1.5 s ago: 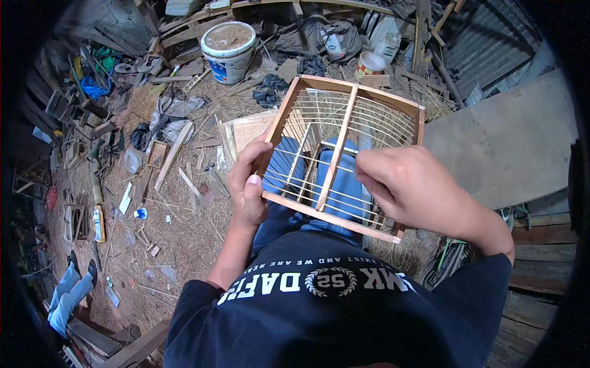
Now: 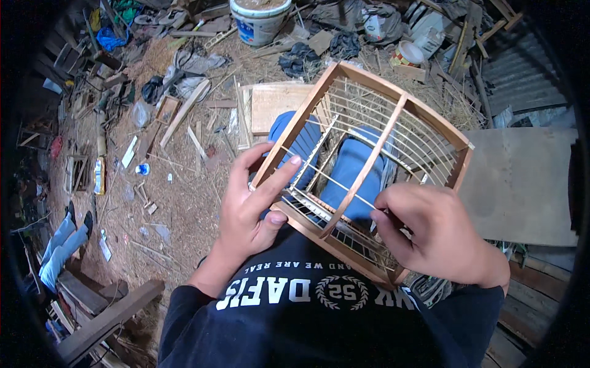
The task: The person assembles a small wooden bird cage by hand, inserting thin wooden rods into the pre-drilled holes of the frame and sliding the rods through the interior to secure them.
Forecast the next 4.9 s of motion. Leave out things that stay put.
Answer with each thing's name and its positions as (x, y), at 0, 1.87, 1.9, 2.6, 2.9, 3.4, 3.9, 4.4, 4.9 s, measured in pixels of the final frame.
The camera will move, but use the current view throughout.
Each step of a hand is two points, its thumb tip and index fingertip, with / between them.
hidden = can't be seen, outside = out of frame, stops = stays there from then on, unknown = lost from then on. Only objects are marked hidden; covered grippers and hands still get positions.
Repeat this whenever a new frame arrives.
small wooden bird cage: (361, 173) (371, 166) (372, 165) (372, 156) (368, 151) (359, 154) (358, 157) (364, 156) (372, 159)
thin wooden rod: (348, 191) (373, 183) (373, 184) (370, 178) (366, 175) (360, 177) (359, 180) (365, 175) (379, 180)
left hand: (290, 216)/(291, 157) (290, 165)/(287, 124) (295, 167)/(292, 124) (296, 169)/(304, 125) (293, 178)/(297, 139) (305, 211)/(315, 155) (297, 214)/(311, 159) (302, 218)/(316, 160) (318, 224)/(318, 156)
right hand: (382, 219)/(390, 214) (392, 203)/(401, 194) (390, 202)/(399, 192) (383, 194)/(392, 185) (380, 191)/(388, 181) (390, 198)/(402, 195) (390, 197)/(402, 195) (397, 192)/(405, 190) (401, 195)/(412, 194)

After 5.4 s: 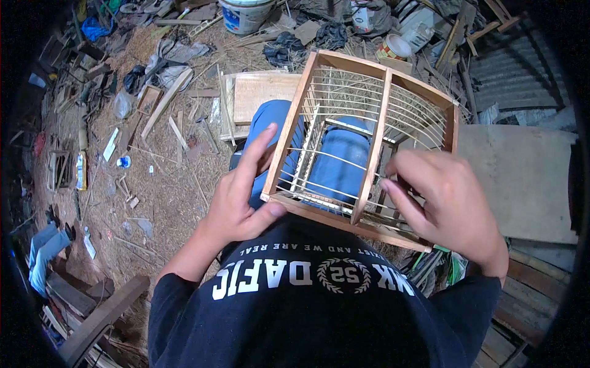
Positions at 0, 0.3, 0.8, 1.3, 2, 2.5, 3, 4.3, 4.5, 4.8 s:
small wooden bird cage: (361, 147) (365, 148) (363, 148) (363, 150) (364, 150) (364, 149) (367, 152) (382, 148) (385, 147) (375, 149)
thin wooden rod: (369, 171) (323, 138) (365, 163) (365, 165) (366, 165) (363, 161) (366, 162) (385, 169) (387, 169) (373, 165)
left hand: (291, 203)/(276, 136) (267, 157)/(285, 113) (264, 144)/(286, 109) (268, 151)/(285, 112) (268, 151)/(289, 114) (264, 148)/(286, 114) (271, 149)/(288, 113) unknown
right hand: (392, 184)/(402, 180) (350, 149)/(354, 135) (314, 131)/(306, 123) (318, 136)/(309, 130) (320, 135)/(311, 129) (321, 136)/(328, 131) (327, 138)/(333, 132) (404, 189)/(402, 175) (407, 192)/(405, 177) (424, 209)/(430, 197)

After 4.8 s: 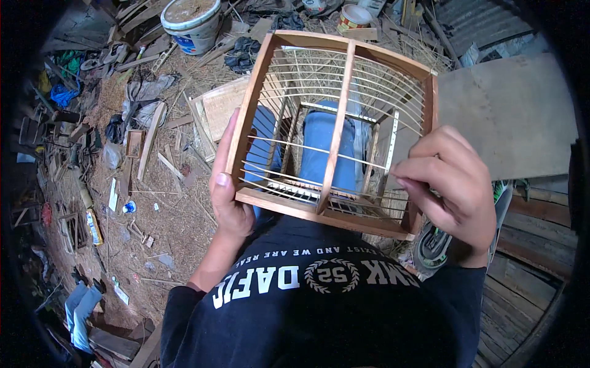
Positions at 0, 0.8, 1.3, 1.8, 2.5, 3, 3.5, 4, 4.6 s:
small wooden bird cage: (334, 134) (373, 141) (376, 142) (370, 145) (366, 146) (356, 135) (354, 134) (330, 131) (304, 132)
thin wooden rod: (332, 154) (374, 161) (395, 165) (383, 167) (367, 158) (355, 154) (367, 160) (359, 161) (327, 156)
left hand: (221, 174)/(239, 112) (284, 207)/(244, 92) (288, 232)/(312, 120) (259, 225)/(312, 155) (261, 33)/(298, 29) (268, 1)/(338, 35) (212, 16)/(290, 38) (152, 60)/(245, 56) (168, 85)/(215, 68)
right hand: (406, 184)/(406, 171) (455, 184)/(460, 183) (461, 175)/(463, 179) (456, 172)/(455, 175) (449, 167)/(444, 169) (443, 160)/(431, 158) (448, 121)/(434, 123) (435, 92)/(422, 99) (425, 93)/(424, 103)

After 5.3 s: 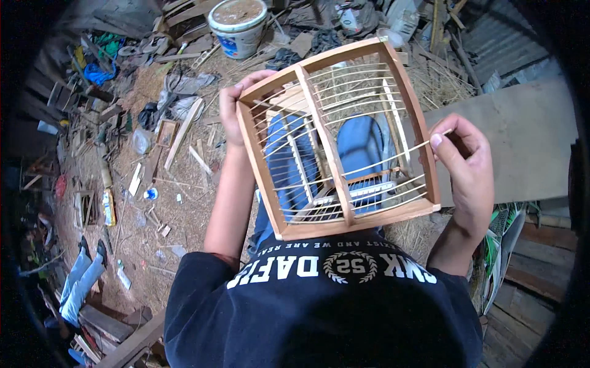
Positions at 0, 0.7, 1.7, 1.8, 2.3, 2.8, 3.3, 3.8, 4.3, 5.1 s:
small wooden bird cage: (337, 140) (361, 151) stops
thin wooden rod: (343, 175) (386, 169) (383, 165) (413, 153) (445, 137) (443, 137) (362, 165) (446, 137) stops
left hand: (232, 83)/(270, 71) (232, 31)/(283, 50) (397, 137)/(397, 118) (422, 146)/(419, 126) (436, 145)/(425, 133) (439, 145)/(426, 135) (436, 139)/(425, 133) (438, 143)/(426, 134) (435, 140)/(425, 134) (435, 141)/(422, 137)
right hand: (432, 134)/(432, 135) (463, 125)/(458, 122) (450, 130)/(446, 134) (452, 131)/(448, 136) (453, 128)/(447, 134) (450, 134)/(447, 135) (452, 132)/(448, 134) (450, 138)/(450, 140) (452, 135)/(453, 138) (452, 140)/(455, 139)

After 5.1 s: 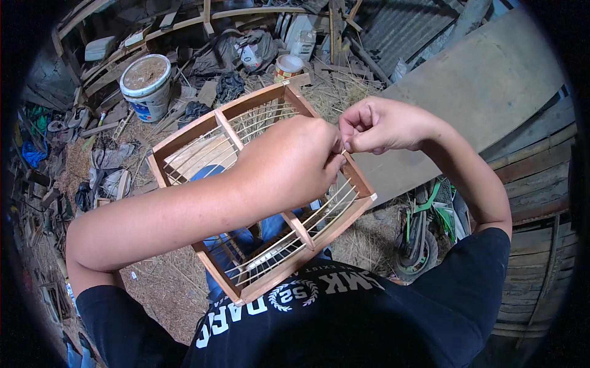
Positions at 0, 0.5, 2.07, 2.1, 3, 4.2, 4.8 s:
left hand: (332, 160)/(319, 161) (332, 163)/(320, 164) (332, 163)/(318, 163) (332, 163)/(318, 163) (336, 163)/(324, 168) (331, 164)/(319, 167) (319, 167)/(315, 164)
right hand: (351, 151)/(353, 149) (352, 151)/(355, 149) (351, 154)/(359, 151) (351, 154)/(358, 152) (353, 151)/(348, 155) (354, 158)/(355, 153) (362, 135)/(362, 132)

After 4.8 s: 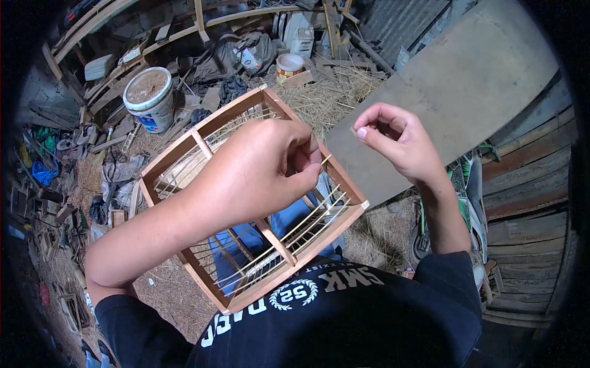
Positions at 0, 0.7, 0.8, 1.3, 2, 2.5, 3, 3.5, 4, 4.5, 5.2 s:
small wooden bird cage: (254, 199) (258, 194) (259, 194) (264, 190) (261, 168) (283, 168) (283, 188) (295, 178) (291, 173) (287, 172) (298, 192)
thin wooden rod: (325, 160) (325, 157) (325, 158) (276, 203) (276, 176) (296, 154) (309, 160) (305, 157) (301, 154) (297, 151) (318, 171)
left hand: (309, 171)/(305, 168) (314, 168)/(306, 164) (315, 168)/(306, 163) (260, 103)/(252, 100) (172, 62)/(237, 72) (123, 299)/(111, 128) (179, 127)/(216, 112) (225, 178)/(232, 137) (231, 113)/(245, 109) (230, 137)/(244, 108) (197, 166)/(222, 117)
right hand: (356, 133)/(356, 129) (348, 164)/(341, 153) (349, 165)/(339, 153) (348, 184)/(340, 154) (352, 139)/(340, 118) (333, 67)/(304, 54) (302, 95)/(272, 97) (286, 119)/(267, 100) (275, 100)/(267, 91) (277, 111)/(257, 99) (266, 107)/(238, 100)

